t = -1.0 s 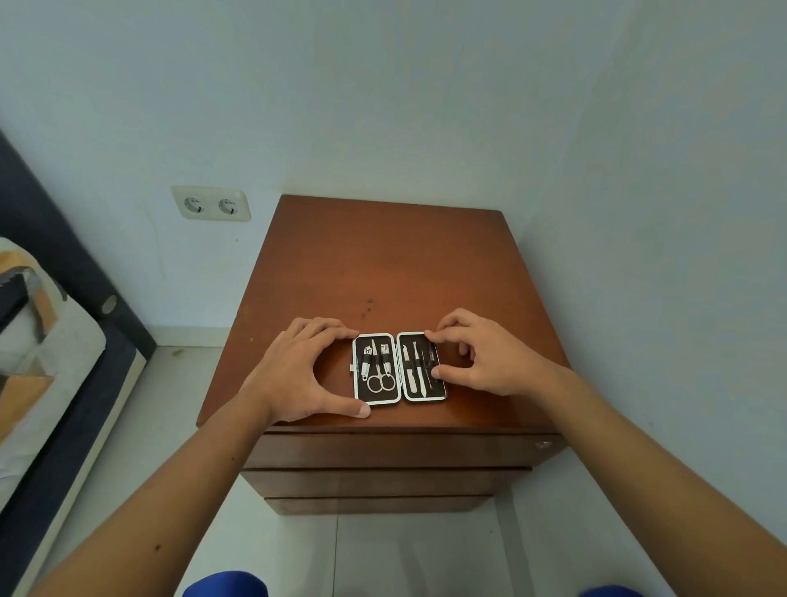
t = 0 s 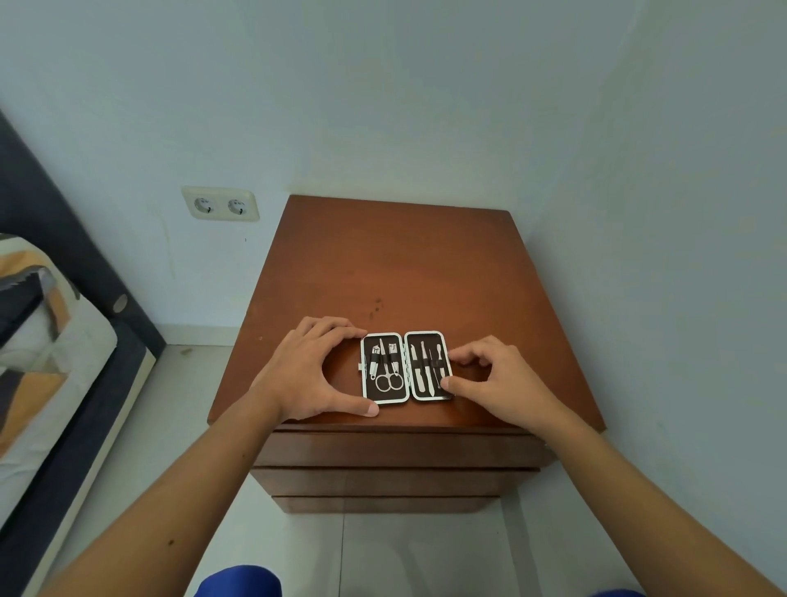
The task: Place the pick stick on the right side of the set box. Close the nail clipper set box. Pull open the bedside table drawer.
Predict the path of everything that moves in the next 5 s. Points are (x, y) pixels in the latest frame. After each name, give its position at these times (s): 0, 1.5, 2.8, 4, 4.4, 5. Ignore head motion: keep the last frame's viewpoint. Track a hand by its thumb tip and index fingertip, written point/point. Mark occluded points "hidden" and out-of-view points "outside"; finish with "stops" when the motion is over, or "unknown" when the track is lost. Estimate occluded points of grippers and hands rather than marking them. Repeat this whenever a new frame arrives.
checkered nail clipper set box: (406, 367) (393, 358) stops
brown wooden drawer: (406, 448) (406, 448) (410, 457) outside outside outside
left hand: (378, 408)/(367, 328) (372, 365)/(362, 333) (283, 435)/(226, 386) outside outside/(175, 540) (338, 361)/(310, 317)
right hand: (443, 382)/(443, 358) (411, 373)/(406, 334) (532, 444)/(583, 408) outside/(629, 596) outside/(623, 539) (418, 398)/(435, 342)

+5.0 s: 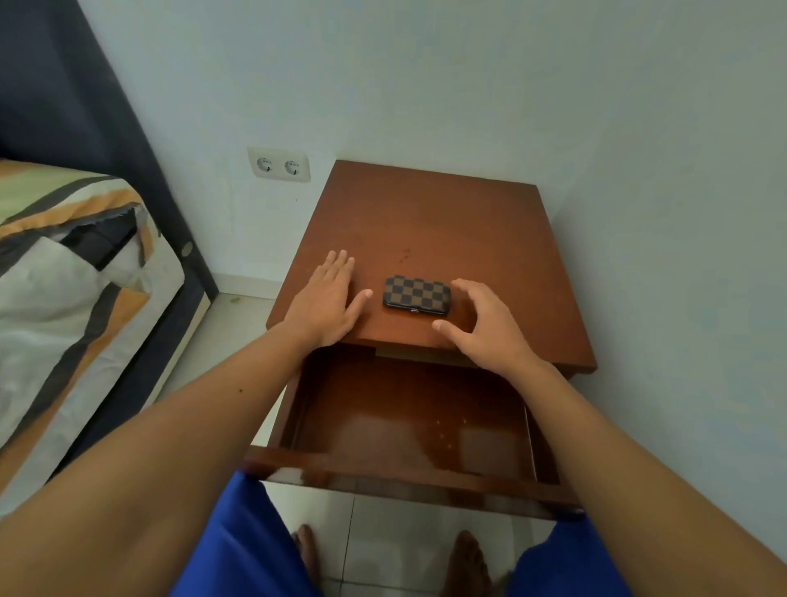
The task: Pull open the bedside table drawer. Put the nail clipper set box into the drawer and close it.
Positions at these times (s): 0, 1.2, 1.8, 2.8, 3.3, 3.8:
checkered nail clipper set box: (417, 295) (403, 408) (408, 420) (407, 371) hidden hidden
brown wooden drawer: (409, 485) (409, 485) (409, 485) (412, 407) (409, 367) (410, 367)
right hand: (435, 321)/(453, 280) (410, 434)/(412, 385) (417, 452)/(414, 398) (411, 402)/(437, 314) (414, 357)/(442, 289) (415, 357)/(442, 291)

